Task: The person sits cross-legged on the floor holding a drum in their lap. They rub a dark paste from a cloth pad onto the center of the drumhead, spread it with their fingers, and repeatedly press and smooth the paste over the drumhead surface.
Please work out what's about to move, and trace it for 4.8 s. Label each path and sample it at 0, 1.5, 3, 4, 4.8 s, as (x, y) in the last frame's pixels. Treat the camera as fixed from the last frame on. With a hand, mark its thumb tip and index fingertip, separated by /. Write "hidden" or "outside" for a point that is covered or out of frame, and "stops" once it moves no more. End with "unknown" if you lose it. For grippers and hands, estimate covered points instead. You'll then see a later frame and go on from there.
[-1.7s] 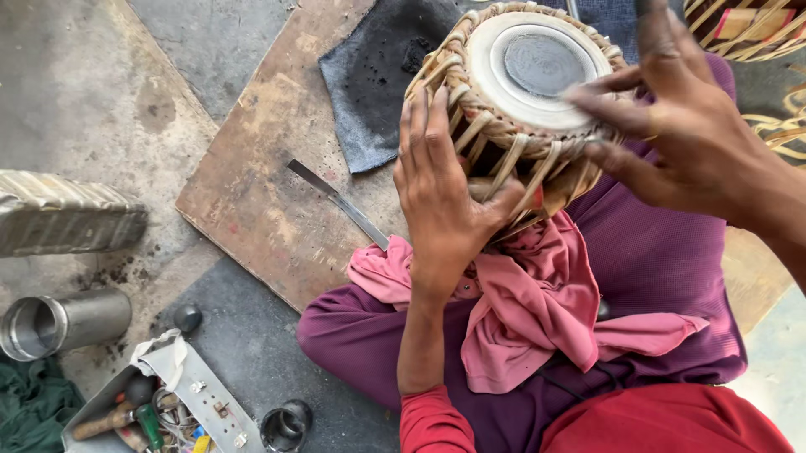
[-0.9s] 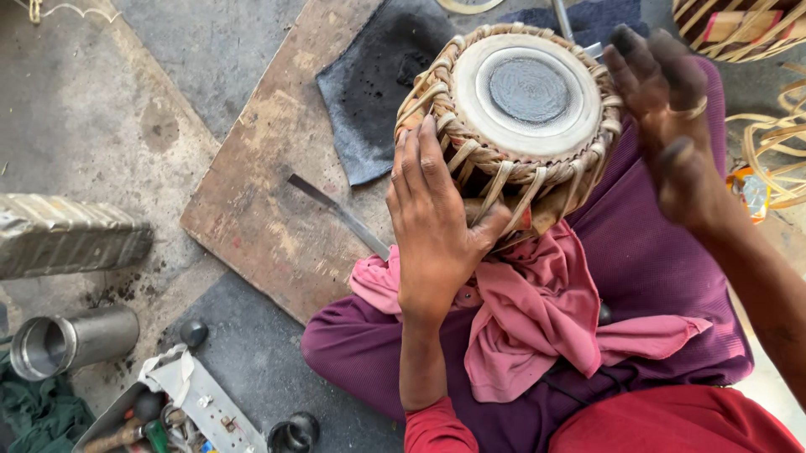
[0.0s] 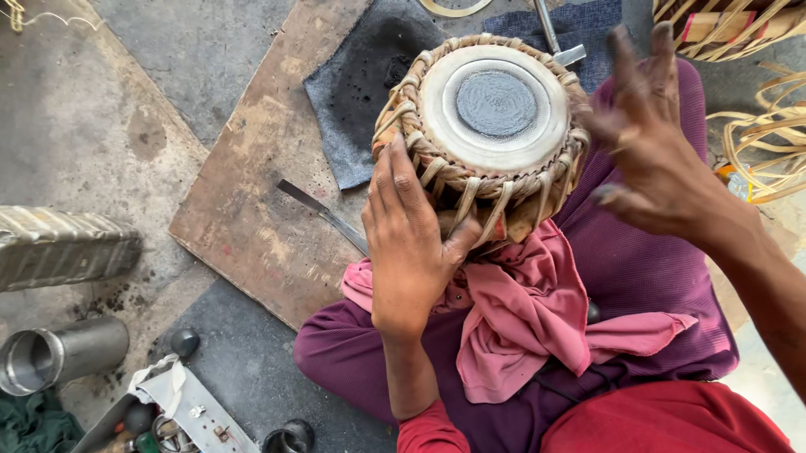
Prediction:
tabla drum with leather lacing: (485, 128) (394, 200) (440, 179) stops
smooth black polishing stone: (592, 311) hidden hidden (585, 312) (473, 260)
left hand: (484, 219)/(394, 141) (386, 167)/(310, 117) (614, 302)/(607, 283) (577, 312)/(614, 294) (500, 260)/(465, 222)
right hand: (582, 190)/(563, 105) (428, 175)/(419, 116) (523, 151)/(499, 89) (519, 155)/(498, 93) (526, 156)/(503, 94)

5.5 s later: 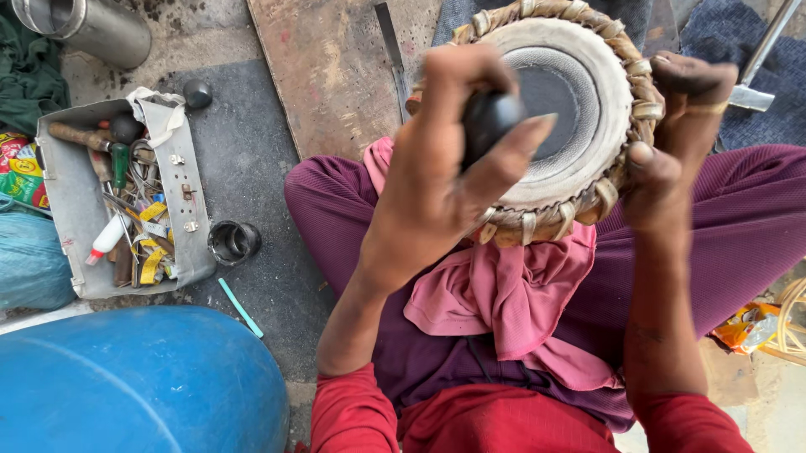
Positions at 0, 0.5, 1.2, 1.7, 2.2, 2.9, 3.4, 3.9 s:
tabla drum with leather lacing: (542, 123) (545, 117) (544, 110) (545, 107) (534, 104) (534, 104) (513, 114) (542, 88)
smooth black polishing stone: (491, 126) (542, 88) (506, 155) (521, 200) (545, 177) (652, 171) (518, 105) hidden
left hand: (545, 125)/(507, 88) (559, 90)/(546, 48) (487, 84)/(478, 87) (442, 69)/(491, 126) (478, 102)/(508, 154) (669, 212)/(614, 194) (481, 158)/(425, 112) (495, 127)/(454, 101)
right hand: (632, 134)/(670, 60) (646, 68)/(652, 80) (657, 67)/(654, 76) (659, 68)/(671, 35) (568, 190)/(592, 172) outside/(773, 134) (504, 20)/(508, 46) outside/(551, 18)

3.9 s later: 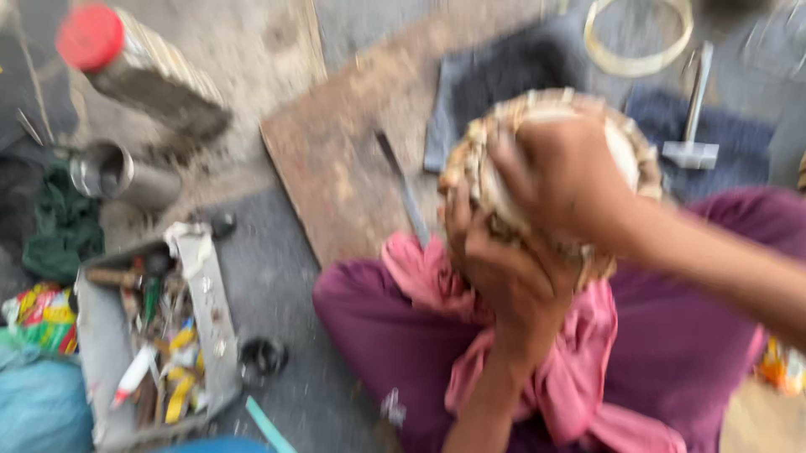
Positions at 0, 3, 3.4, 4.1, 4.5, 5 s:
tabla drum with leather lacing: (552, 182) (579, 138) (605, 138) (589, 148) stops
smooth black polishing stone: hidden (592, 99) (615, 109) (641, 121) stops
left hand: (524, 219)/(488, 205) (604, 136)/(569, 123) (593, 163)/(558, 144) (568, 195)/(532, 185) (567, 199)/(532, 178) (569, 198)/(539, 174)
right hand: (507, 107)/(544, 132) (579, 53)/(593, 56) (595, 73)/(607, 77) (651, 104)/(627, 114) (659, 106)/(629, 118) (664, 105)/(627, 116)

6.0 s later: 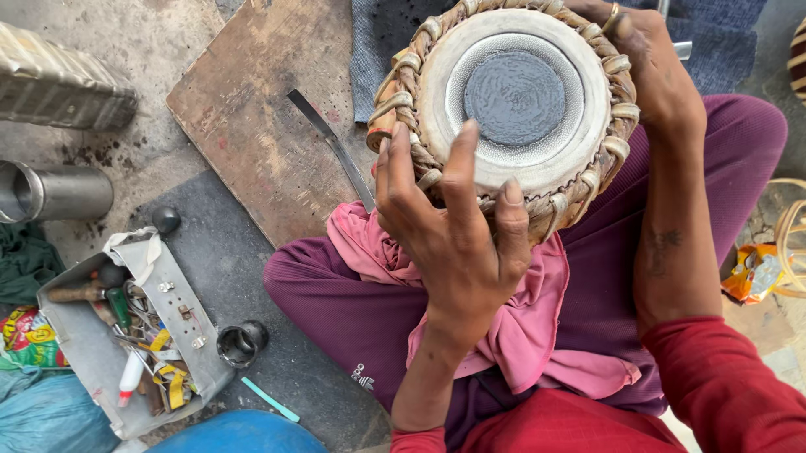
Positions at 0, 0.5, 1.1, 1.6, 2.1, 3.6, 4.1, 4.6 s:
tabla drum with leather lacing: (510, 113) (509, 136) (502, 126) (491, 128) (533, 78) outside outside outside
smooth black polishing stone: hidden hidden hidden hidden outside hidden (746, 95) outside
left hand: (503, 195)/(468, 138) (506, 240)/(481, 174) (539, 235)/(510, 180) (532, 219)/(506, 173) (608, 123)/(595, 69) outside unknown
right hand: (621, 22)/(565, 17) (599, 27)/(572, 41) (610, 39)/(556, 30) (599, 32)/(552, 32) outside/(635, 15) (769, 35)/(684, 50) outside/(768, 3) outside

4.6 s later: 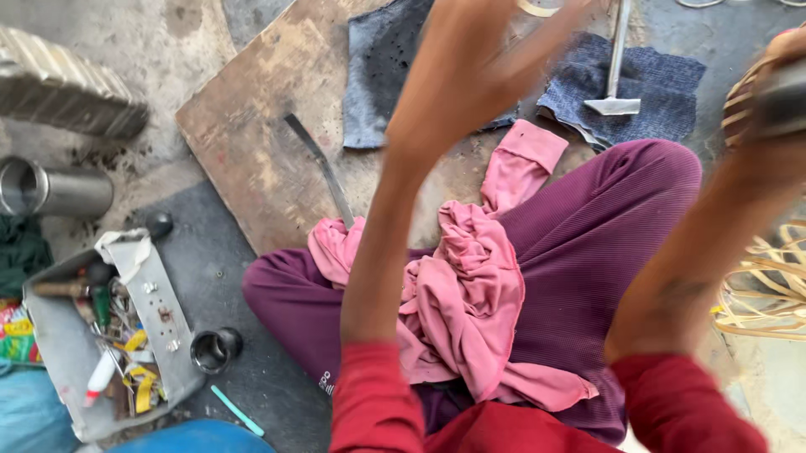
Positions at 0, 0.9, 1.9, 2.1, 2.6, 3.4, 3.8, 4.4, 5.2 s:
smooth black polishing stone: (781, 103) (536, 162) (529, 166) (531, 165) (551, 141) (521, 160) (507, 169) stops
curved metal scraper blade: (325, 165) (319, 159) (323, 162) (321, 163) (276, 138) (265, 133) stops
denim cloth pad with black paste: (397, 69) (397, 69) (397, 69) (397, 69) (397, 69) (397, 69) (397, 75) (366, 117) (367, 119)
left hand: (545, 42)/outside (359, 210)/(319, 203) (334, 189)/(339, 178) (334, 189)/(328, 179) (269, 166)/(262, 152) (283, 163)/(263, 155) (332, 124)/(328, 124) (302, 117)/(302, 121) (335, 130)/(314, 130)
right hand: (791, 46)/(726, 65) (549, 107)/(536, 115) (538, 108)/(528, 117) (541, 107)/(529, 116) (568, 97)/(549, 112) (484, 163)/(472, 133) (457, 111)/(478, 83) (428, 102)/(460, 59) (411, 60)/(426, 69)

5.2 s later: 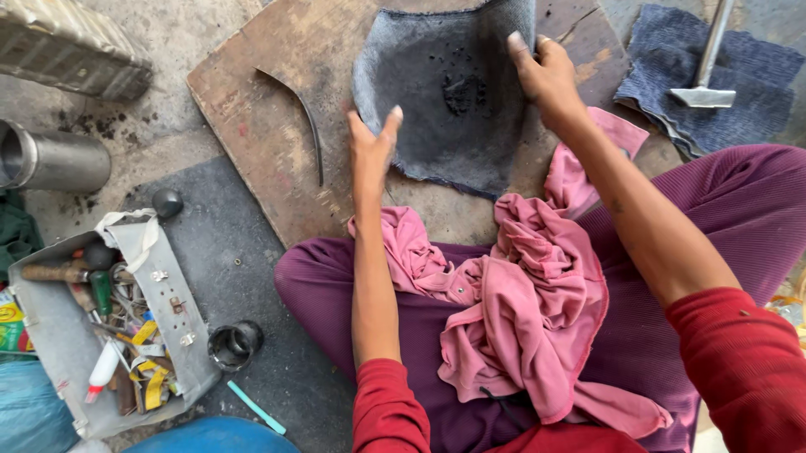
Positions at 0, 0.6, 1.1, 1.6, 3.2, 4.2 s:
denim cloth pad with black paste: (447, 97) (423, 106) (442, 107) (492, 95) (469, 102) (475, 100)
left hand: (394, 107)/(363, 105) (385, 119)/(379, 105) (364, 107)/(352, 98) (497, 36)/(501, 65) (415, 156)/(387, 160) (405, 149)/(390, 140)
right hand: (504, 27)/(513, 39) (424, 50)/(436, 64) (514, 54)/(534, 82) (516, 53)/(528, 82) outside unknown

